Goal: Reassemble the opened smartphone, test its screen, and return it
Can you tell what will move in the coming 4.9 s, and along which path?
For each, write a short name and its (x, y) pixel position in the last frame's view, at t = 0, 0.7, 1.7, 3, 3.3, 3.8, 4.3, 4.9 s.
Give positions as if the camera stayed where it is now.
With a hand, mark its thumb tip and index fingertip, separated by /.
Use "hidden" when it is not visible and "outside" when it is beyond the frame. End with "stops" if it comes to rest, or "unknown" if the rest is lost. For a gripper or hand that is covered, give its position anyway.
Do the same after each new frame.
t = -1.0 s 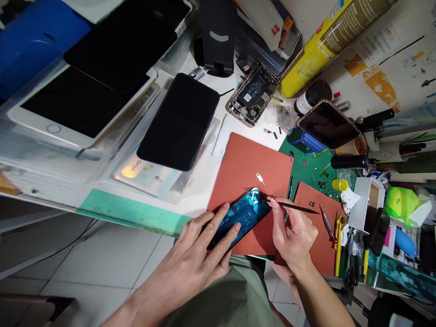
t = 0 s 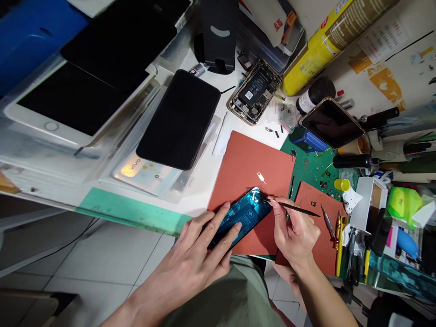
opened smartphone with exposed battery: (240, 218) (240, 218) (240, 218) (240, 218) (239, 218) (235, 221) (241, 208) (242, 231)
blue protective film: (242, 217) (242, 217) (241, 217) (241, 217) (241, 217) (235, 221) (249, 201) (242, 231)
black spudger: (294, 208) (296, 209) (295, 207) (287, 197) (280, 197) (242, 243) (229, 269) (310, 226)
left hand: (225, 247)/(239, 224) (224, 247)/(239, 225) (223, 247)/(239, 226) (225, 246)/(239, 224) (224, 247)/(238, 225) (225, 247)/(236, 227) (225, 248)/(226, 237) (227, 244)/(241, 227)
right hand: (276, 202)/(272, 202) (276, 203)/(272, 202) (275, 201)/(270, 199) (267, 191)/(263, 191) (263, 192)/(257, 191) (250, 213)/(242, 207) (235, 235)/(227, 230) (314, 240)/(308, 239)

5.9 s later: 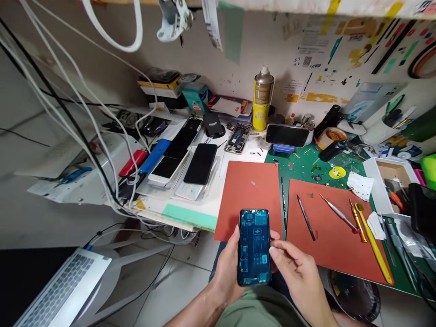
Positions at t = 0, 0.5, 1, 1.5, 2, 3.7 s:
opened smartphone with exposed battery: (254, 247) (243, 225) (251, 239) (253, 243) (252, 244) (249, 244)
blue protective film: (254, 247) (243, 225) (251, 239) (253, 243) (252, 244) (249, 244)
left hand: (242, 221)/(272, 231) (229, 207)/(251, 205) (239, 226)/(261, 228) (238, 235)/(252, 225) (235, 238)/(249, 226) (237, 235)/(247, 232)
right hand: (271, 250)/(264, 248) (271, 263)/(268, 266) (269, 216)/(266, 216) (273, 217)/(267, 219) (272, 221)/(265, 219) (273, 223)/(265, 207)

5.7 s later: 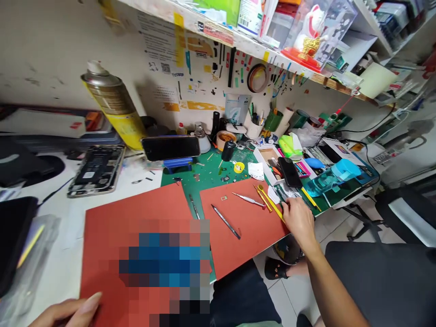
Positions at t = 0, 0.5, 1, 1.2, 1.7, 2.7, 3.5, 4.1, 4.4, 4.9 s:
opened smartphone with exposed battery: (163, 264) (163, 264) (164, 268) (167, 268) (178, 271) (172, 274) stops
blue protective film: (163, 264) (163, 264) (164, 268) (167, 268) (178, 271) (172, 274) stops
metal tweezers: (281, 198) (269, 201) (254, 204) (246, 206) (161, 224) (165, 232) (170, 238) (173, 236) (172, 236) (169, 234)

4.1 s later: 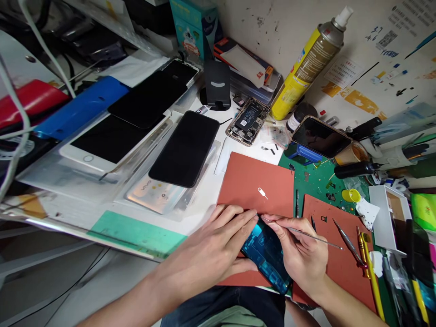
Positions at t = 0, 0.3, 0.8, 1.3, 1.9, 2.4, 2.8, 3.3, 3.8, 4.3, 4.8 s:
opened smartphone with exposed battery: (266, 254) (266, 255) (266, 254) (266, 254) (267, 255) (267, 254) (268, 255) (267, 255) (269, 256) (275, 261) (272, 257)
blue protective film: (266, 254) (266, 255) (266, 254) (266, 254) (267, 255) (267, 254) (268, 255) (267, 255) (272, 260) (282, 269) (275, 263)
metal tweezers: (303, 233) (305, 234) (304, 231) (303, 235) (302, 228) (303, 228) (302, 225) (307, 229) (315, 236) (315, 242) (275, 265)
left hand: (259, 266)/(259, 218) (259, 265)/(259, 218) (258, 266)/(259, 219) (258, 266)/(260, 218) (258, 267)/(261, 218) (258, 265)/(260, 218) (257, 265)/(260, 219) (257, 266)/(260, 218) (258, 272)/(263, 221) (253, 239)/(260, 236) (250, 243)/(263, 242)
right hand: (273, 226)/(272, 223) (274, 227)/(273, 222) (274, 225)/(273, 221) (272, 227)/(271, 221) (273, 222)/(270, 220) (274, 222)/(271, 221) (274, 221)/(272, 222) (277, 226)/(276, 228) (284, 234)/(282, 240) (290, 242)/(288, 243) (290, 251)/(275, 235)

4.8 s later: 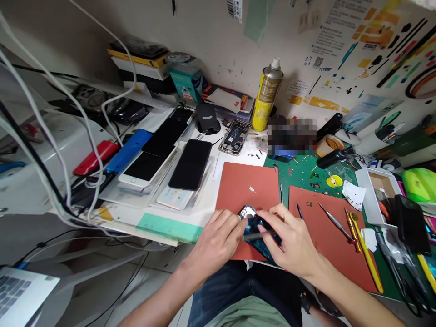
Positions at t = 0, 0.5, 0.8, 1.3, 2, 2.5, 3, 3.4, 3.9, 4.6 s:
blue protective film: (260, 236) (252, 233) (256, 236) (258, 241) (269, 245) (278, 257) (286, 262) (293, 265) (302, 273) (270, 281)
metal tweezers: (258, 235) (251, 258) (258, 268) (269, 277) (293, 283) (306, 306) (318, 308) (328, 315) outside hidden
left hand: (241, 225)/(250, 222) (220, 233)/(229, 228) (225, 236)/(230, 232) (226, 239)/(232, 233) (233, 245)/(234, 220) (250, 246)/(260, 207) (250, 241)/(260, 206) (251, 242)/(260, 207) (251, 240)/(262, 206) (250, 237)/(258, 205)
right hand: (269, 225)/(256, 215) (263, 230)/(250, 227) (269, 235)/(253, 233) (276, 242)/(257, 239) (296, 248)/(281, 244) (301, 266)/(294, 259) (308, 268)/(303, 260) (321, 271)/(314, 263) (332, 292)/(326, 282) outside/(276, 324)

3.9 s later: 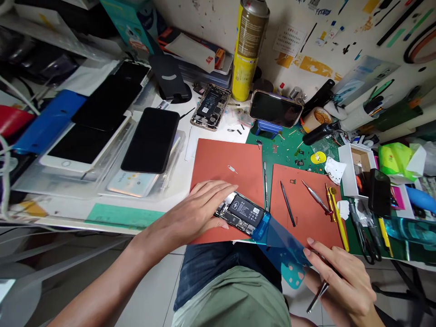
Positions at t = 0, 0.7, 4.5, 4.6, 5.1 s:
opened smartphone with exposed battery: (242, 215) (243, 212) (256, 215) (258, 215) (242, 213)
blue protective film: (282, 247) (250, 260) hidden hidden hidden
metal tweezers: (317, 296) hidden (357, 203) hidden hidden
left hand: (230, 223)/(242, 187) (229, 220)/(238, 186) (245, 232)/(264, 206) (245, 231)/(263, 206) (225, 241)/(219, 247)
right hand: (307, 260)/(303, 254) (260, 302)/(255, 298) (359, 207)/(346, 207) (357, 208)/(344, 212) (255, 235)/(261, 203)

